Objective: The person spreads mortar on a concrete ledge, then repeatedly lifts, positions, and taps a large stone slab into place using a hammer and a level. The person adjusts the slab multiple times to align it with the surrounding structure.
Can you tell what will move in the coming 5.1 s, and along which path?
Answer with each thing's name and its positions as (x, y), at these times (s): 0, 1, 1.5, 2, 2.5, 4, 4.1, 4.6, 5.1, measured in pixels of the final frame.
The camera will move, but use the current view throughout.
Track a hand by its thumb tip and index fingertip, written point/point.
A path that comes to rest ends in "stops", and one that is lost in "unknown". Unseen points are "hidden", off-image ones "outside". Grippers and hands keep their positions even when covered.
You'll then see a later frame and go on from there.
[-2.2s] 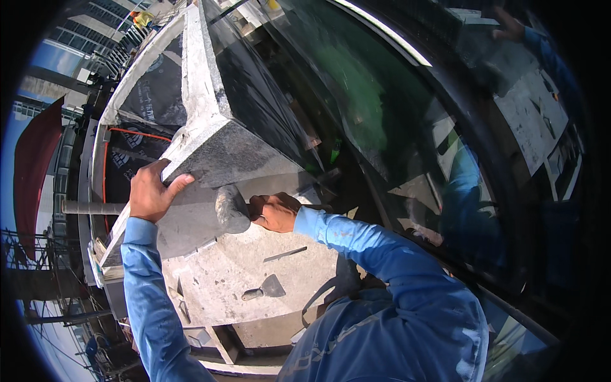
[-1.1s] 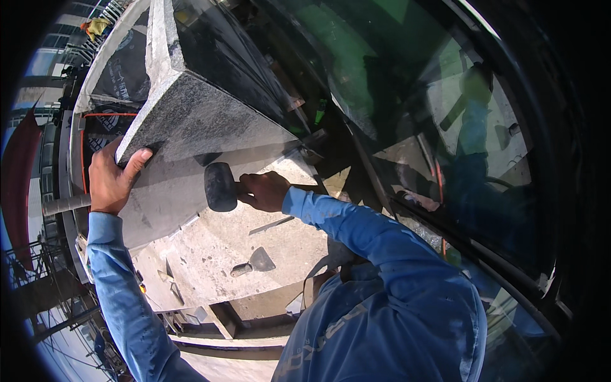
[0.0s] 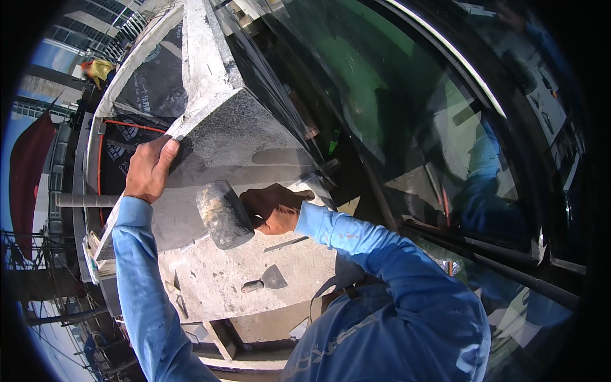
rubber mallet with wooden handle: (239, 214) (226, 187) (266, 236) (243, 250) (202, 263) (203, 256) (203, 255) (219, 278) (271, 251)
large grey granite slab: (215, 167) (209, 169) (219, 185) (203, 194) (196, 215) (193, 221) (194, 214) (235, 163) (217, 168)
left hand: (175, 139)/(170, 147) (182, 138)/(172, 151) (183, 163)/(171, 144) (123, 262)/(122, 256) (99, 266)/(103, 245) (96, 267)/(108, 245) (95, 267)/(107, 244) (98, 259)/(95, 253) (193, 135)/(178, 98)
right hand: (247, 221)/(243, 209) (236, 204)/(237, 191) (269, 245)/(271, 236) (244, 256)/(246, 246) (201, 265)/(201, 260) (201, 260)/(203, 256) (201, 260)/(203, 256) (213, 283)/(214, 278) (272, 262)/(278, 253)

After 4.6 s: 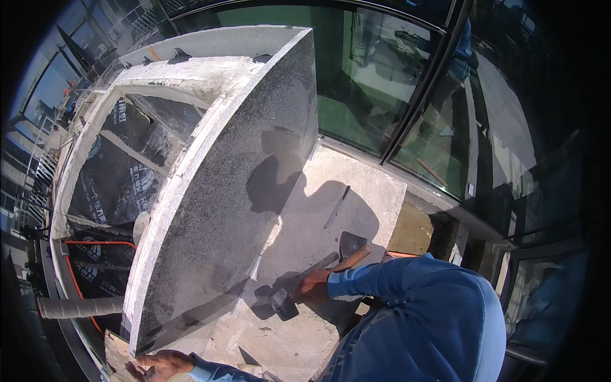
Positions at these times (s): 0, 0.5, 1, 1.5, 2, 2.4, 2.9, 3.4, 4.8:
rubber mallet with wooden handle: (301, 291) (343, 186) (310, 134) (289, 138) (288, 136) (292, 124) (341, 187) (372, 234) hidden
large grey granite slab: (234, 196) (247, 160) (248, 158) (233, 164) (228, 163) (243, 177) (223, 216) (223, 216) (261, 235)
left hand: (135, 354)/(125, 355) (285, 55)/(265, 37) (295, 47)/(295, 40) (289, 52)/(294, 44) (291, 51)/(295, 44) (290, 53)/(292, 48) (348, 90)/(352, 69) (407, 366)/(411, 364) (107, 266)/(89, 268)
right hand: (300, 301)/(295, 299) (352, 190)/(347, 189) (326, 139)/(319, 127) (308, 144)/(298, 130) (306, 139)/(298, 127) (306, 130)/(300, 119) (356, 218)/(354, 215) (382, 225)/(375, 219) unknown

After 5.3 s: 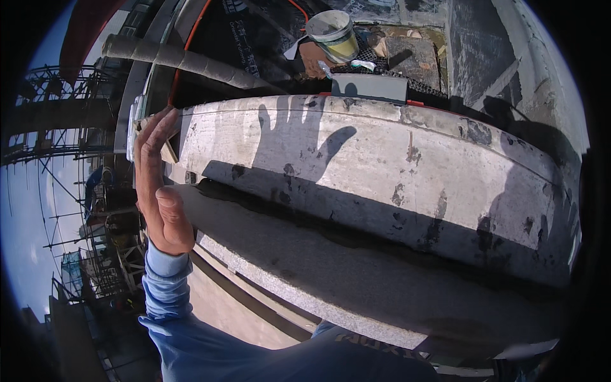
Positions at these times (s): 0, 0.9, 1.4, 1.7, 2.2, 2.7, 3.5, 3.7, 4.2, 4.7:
large grey granite slab: (344, 296) (323, 209) stops
long green spirit level: hidden hidden (127, 126) (127, 126) (127, 126) (127, 126) (151, 62) (148, 78) (122, 161) (144, 230)
left hand: (170, 196)/(176, 117) (286, 292)/(284, 289) (238, 276)/(240, 276) (263, 308)/(265, 310) (264, 307)/(267, 308) (241, 294)/(241, 295) (228, 279)/(229, 280) (224, 275)/(225, 276) (162, 225)/(159, 219) (118, 204)/(124, 192)

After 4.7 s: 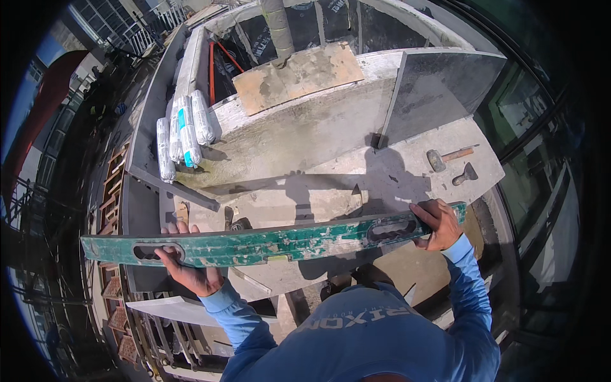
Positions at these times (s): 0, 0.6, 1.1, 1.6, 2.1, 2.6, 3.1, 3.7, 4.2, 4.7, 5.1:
long green spirit level: (277, 245) (313, 157) (314, 149) (321, 146) (303, 151) (299, 158) (296, 224) (277, 258) (275, 266) (283, 251) (287, 244)
pointed mortar trowel: (356, 202) (356, 202) (356, 202) (356, 202) (356, 202) (356, 202) (356, 202) (356, 202) (356, 195) (412, 169) (416, 171)
left hand: (154, 251)/(164, 227) (219, 188)/(228, 181) (230, 177)/(235, 172) (228, 180)/(233, 174) (233, 183)/(239, 177) (237, 177)/(244, 173) (256, 244)/(262, 243) (235, 266)/(241, 267) (238, 256)/(238, 268) (295, 240)/(277, 251) (394, 70)/(376, 58)
right hand: (418, 239)/(413, 206) (402, 126)/(404, 127) (406, 124)/(407, 126) (408, 128)/(407, 128) (410, 125)/(411, 125) (416, 125)/(414, 127) (387, 192)/(384, 192) (373, 257)/(379, 250) (354, 220)/(357, 214) (408, 195)/(402, 183) (453, 166)/(448, 155)

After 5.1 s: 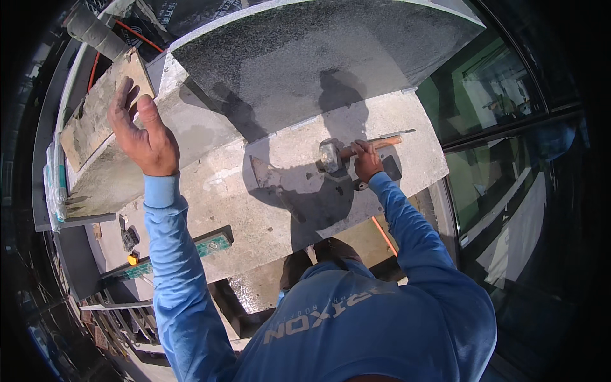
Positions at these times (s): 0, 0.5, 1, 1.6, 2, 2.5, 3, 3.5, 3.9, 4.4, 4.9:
rubber mallet with wooden handle: (348, 152) (341, 155) (314, 141) (279, 141) (282, 132) (282, 133) (319, 136) (312, 140) (298, 132) (307, 125) (317, 128)
large grey granite slab: (320, 62) (307, 60) (306, 62) (339, 52) (337, 50) (333, 48) (316, 61) (292, 96) (309, 99) (301, 91) (296, 81)
left hand: (145, 95)/(128, 80) (177, 53)/(143, 58) (214, 54)/(171, 50) (238, 54)/(191, 36) (231, 51)/(184, 37) (227, 53)/(180, 42) (211, 65)/(177, 60) (161, 92)/(180, 70) (187, 83)/(191, 69) (190, 68)/(189, 64) (178, 65)/(188, 65)
right hand: (359, 159)/(353, 144) (350, 161)/(347, 152) (326, 152)/(328, 142) (298, 147)/(298, 132) (302, 139)/(302, 122) (298, 141)/(305, 127) (331, 149)/(342, 145) (322, 158)/(330, 148) (307, 155)/(311, 137) (317, 140)/(323, 120) (322, 145)/(331, 130)

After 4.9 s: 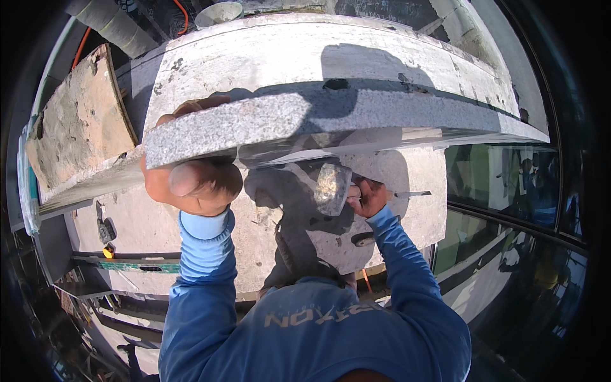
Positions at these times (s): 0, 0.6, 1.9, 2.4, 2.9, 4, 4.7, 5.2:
rubber mallet with wooden handle: (347, 190) (332, 186) (320, 188) (326, 181) (318, 197) (316, 210) (319, 202) (355, 214)
large grey granite slab: (344, 124) (338, 122) (337, 122) (340, 121) (338, 124) (317, 141) (403, 108) (392, 85)
left hand: (191, 173)/(209, 107) (189, 170)/(212, 101) (202, 184)/(211, 102) (198, 180)/(214, 101) (200, 183)/(220, 118) (180, 224)/(216, 121) (137, 144)/(155, 103) (99, 149)/(119, 116)
right hand: (344, 202)/(357, 183) (329, 197)/(345, 179) (318, 203)/(332, 181) (324, 192)/(341, 176) (318, 206)/(333, 189) (304, 197)/(297, 187) (316, 209)/(321, 197) (502, 145)/(507, 147)

